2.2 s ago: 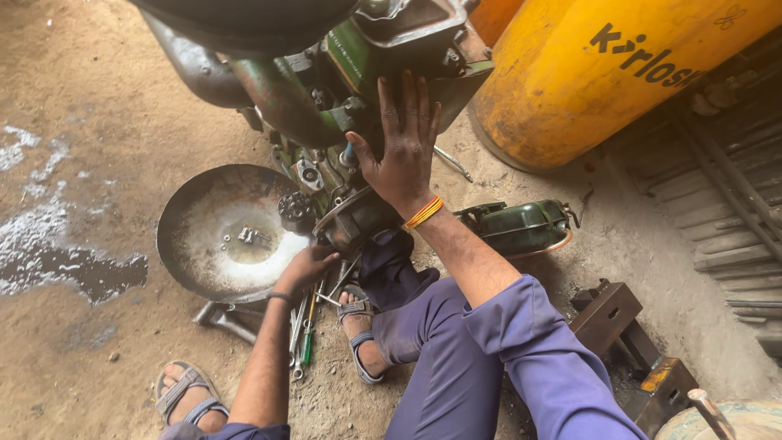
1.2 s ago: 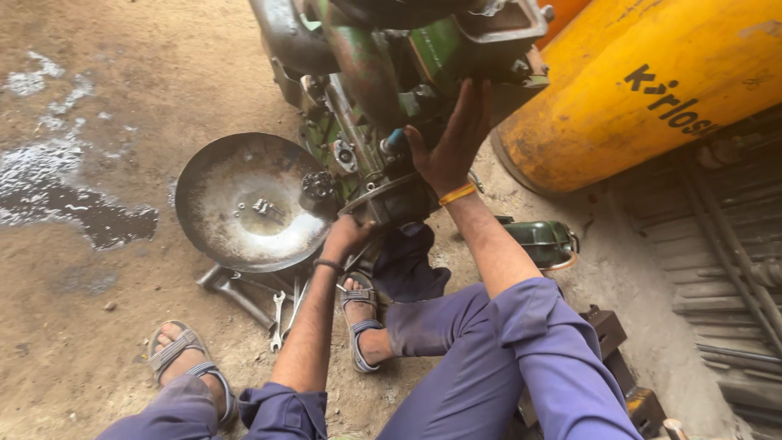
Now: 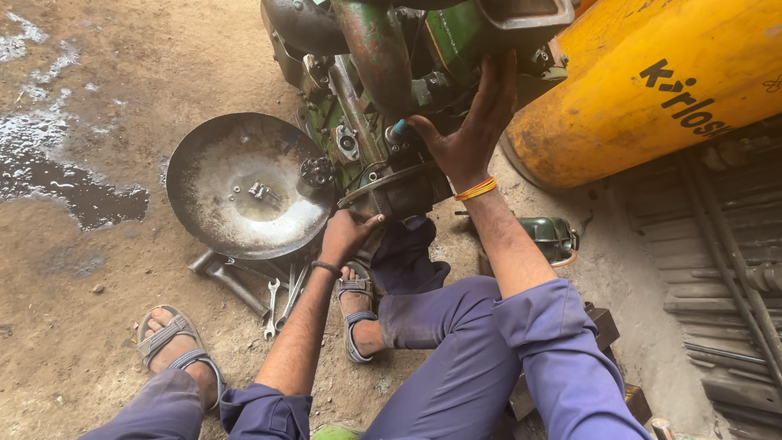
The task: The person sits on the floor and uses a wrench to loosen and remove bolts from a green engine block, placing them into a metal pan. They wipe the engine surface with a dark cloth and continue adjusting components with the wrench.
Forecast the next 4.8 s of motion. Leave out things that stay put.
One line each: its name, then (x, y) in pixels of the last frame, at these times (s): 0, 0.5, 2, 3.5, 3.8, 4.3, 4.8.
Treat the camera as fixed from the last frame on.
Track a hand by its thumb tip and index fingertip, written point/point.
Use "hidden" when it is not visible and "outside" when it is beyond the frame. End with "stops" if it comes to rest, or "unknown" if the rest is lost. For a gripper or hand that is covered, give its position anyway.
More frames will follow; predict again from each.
left hand: (384, 220)/(366, 229) (384, 219)/(364, 228) (385, 218)/(358, 218) stops

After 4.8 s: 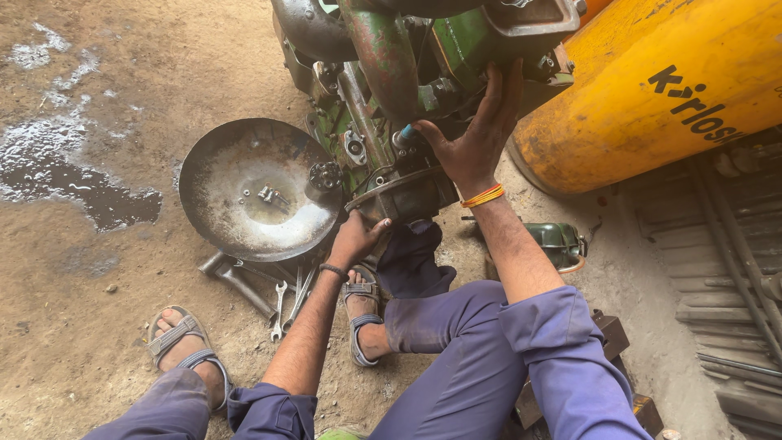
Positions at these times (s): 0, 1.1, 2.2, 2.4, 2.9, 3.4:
left hand: (390, 222)/(361, 221) (392, 221)/(363, 219) (393, 221)/(363, 219) (394, 221)/(363, 219) (394, 207)/(373, 212) (377, 198)/(375, 194)
right hand: (412, 124)/(497, 65) (416, 124)/(501, 65) (414, 124)/(501, 66) (417, 128)/(499, 72) (452, 123)/(530, 68) (487, 109)/(553, 69)

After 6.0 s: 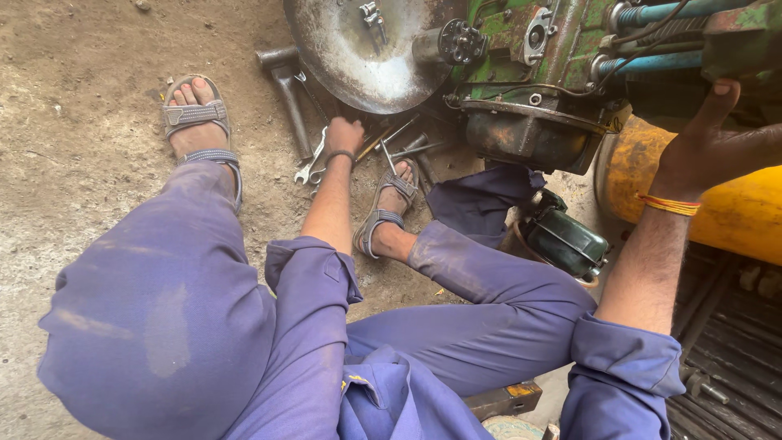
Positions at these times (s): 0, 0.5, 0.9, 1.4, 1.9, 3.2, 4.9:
left hand: (364, 114)/(352, 120) (358, 140)/(347, 138) (358, 145)/(346, 138) (356, 145)/(343, 139) (358, 144)/(345, 137) (357, 140)/(345, 133) (347, 114)/(341, 114)

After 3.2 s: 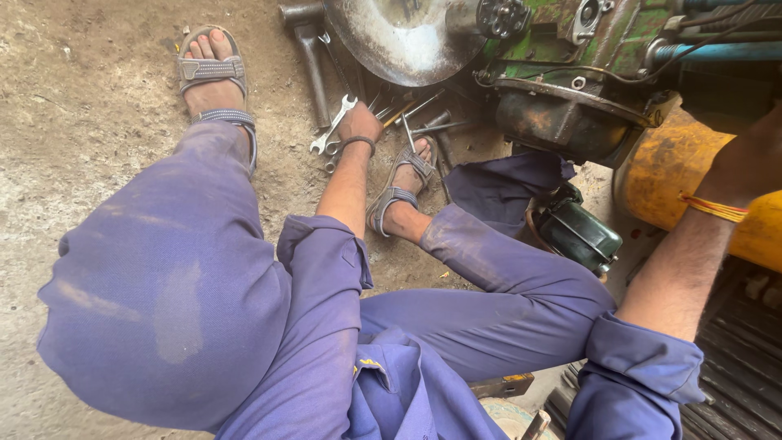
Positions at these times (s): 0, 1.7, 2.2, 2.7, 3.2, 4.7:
left hand: (378, 112)/(367, 102) (370, 82)/(364, 81) (384, 68)/(379, 62) (393, 76)/(382, 75) (435, 94)/(410, 91) outside

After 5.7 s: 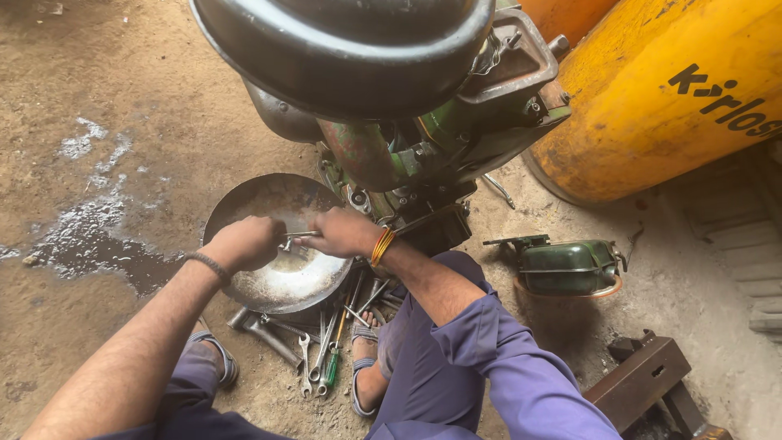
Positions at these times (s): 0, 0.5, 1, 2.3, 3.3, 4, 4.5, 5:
small silver open-end wrench: (299, 235) (291, 232) (294, 207) (292, 203) (299, 204) (297, 208) stops
left hand: (270, 245)/(278, 244) (276, 242)/(276, 237) (280, 220)/(285, 225) (274, 205)/(268, 226) (283, 215)/(280, 224) (285, 223)/(279, 232) stops
right hand: (297, 244)/(317, 238) (315, 233)/(320, 230) (308, 197)/(305, 197) (312, 206)/(313, 201) (316, 212)/(321, 205) (311, 211)/(315, 198) stops

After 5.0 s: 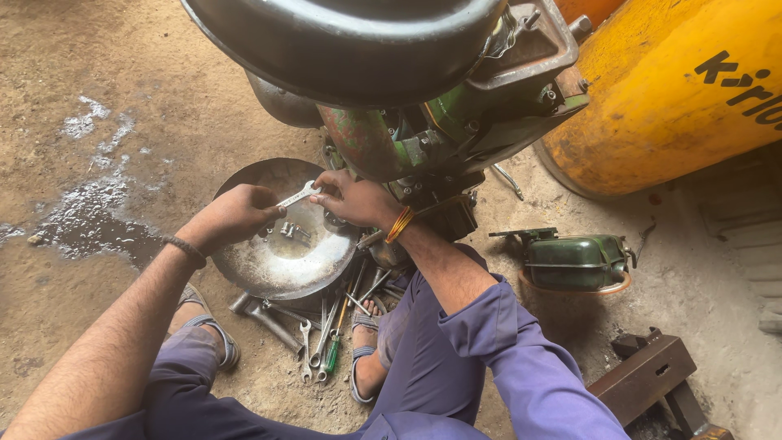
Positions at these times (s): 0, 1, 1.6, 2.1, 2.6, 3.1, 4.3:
small silver open-end wrench: (295, 197) (318, 144) (337, 137) (349, 142) (349, 163) (355, 142) (347, 140)
left hand: (284, 212)/(276, 216) (319, 157)/(310, 158) (336, 139)/(339, 146) (349, 141)/(355, 151) (336, 160)/(330, 156) (356, 157)/(356, 163) (346, 139)/(350, 147)
right hand: (314, 201)/(319, 186) (339, 223)/(345, 198) (344, 218)/(351, 197) (343, 203)/(353, 187) (338, 184)/(343, 145) (346, 182)/(352, 191) (348, 183)/(353, 170)

